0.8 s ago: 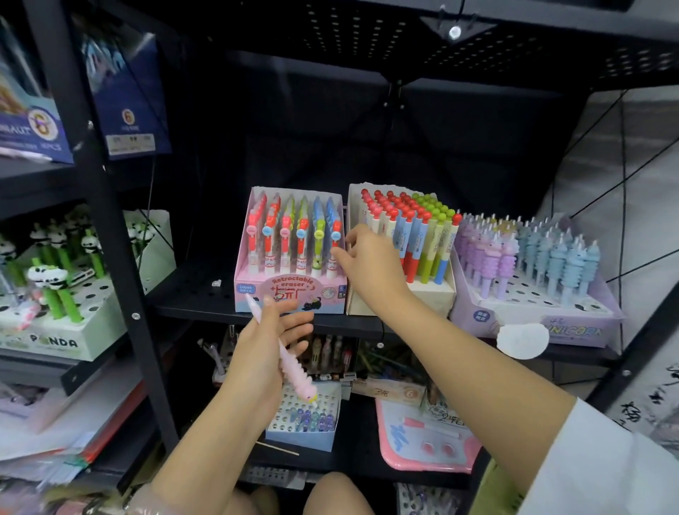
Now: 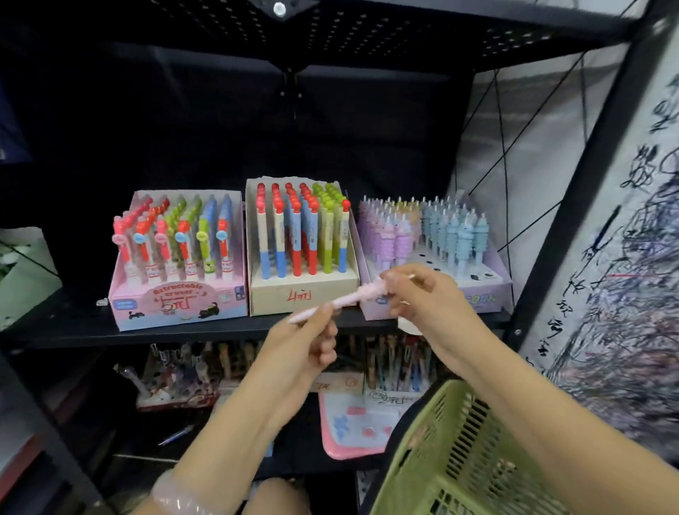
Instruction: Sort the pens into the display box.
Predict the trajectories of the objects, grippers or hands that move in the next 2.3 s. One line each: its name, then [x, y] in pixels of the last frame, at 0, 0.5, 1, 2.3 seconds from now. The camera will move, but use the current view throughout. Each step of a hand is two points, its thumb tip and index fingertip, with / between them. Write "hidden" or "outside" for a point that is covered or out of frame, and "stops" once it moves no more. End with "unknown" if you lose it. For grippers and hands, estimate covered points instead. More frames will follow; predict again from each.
pink unicorn pen: [350, 298] [447, 205] [432, 215] [422, 231]
left hand: [333, 305]/[339, 313] [390, 294]/[397, 281] [387, 298]/[390, 268] [390, 305]/[393, 270]
right hand: [383, 276]/[379, 283] [471, 167]/[468, 179] [440, 178]/[447, 184] [429, 213]/[430, 215]

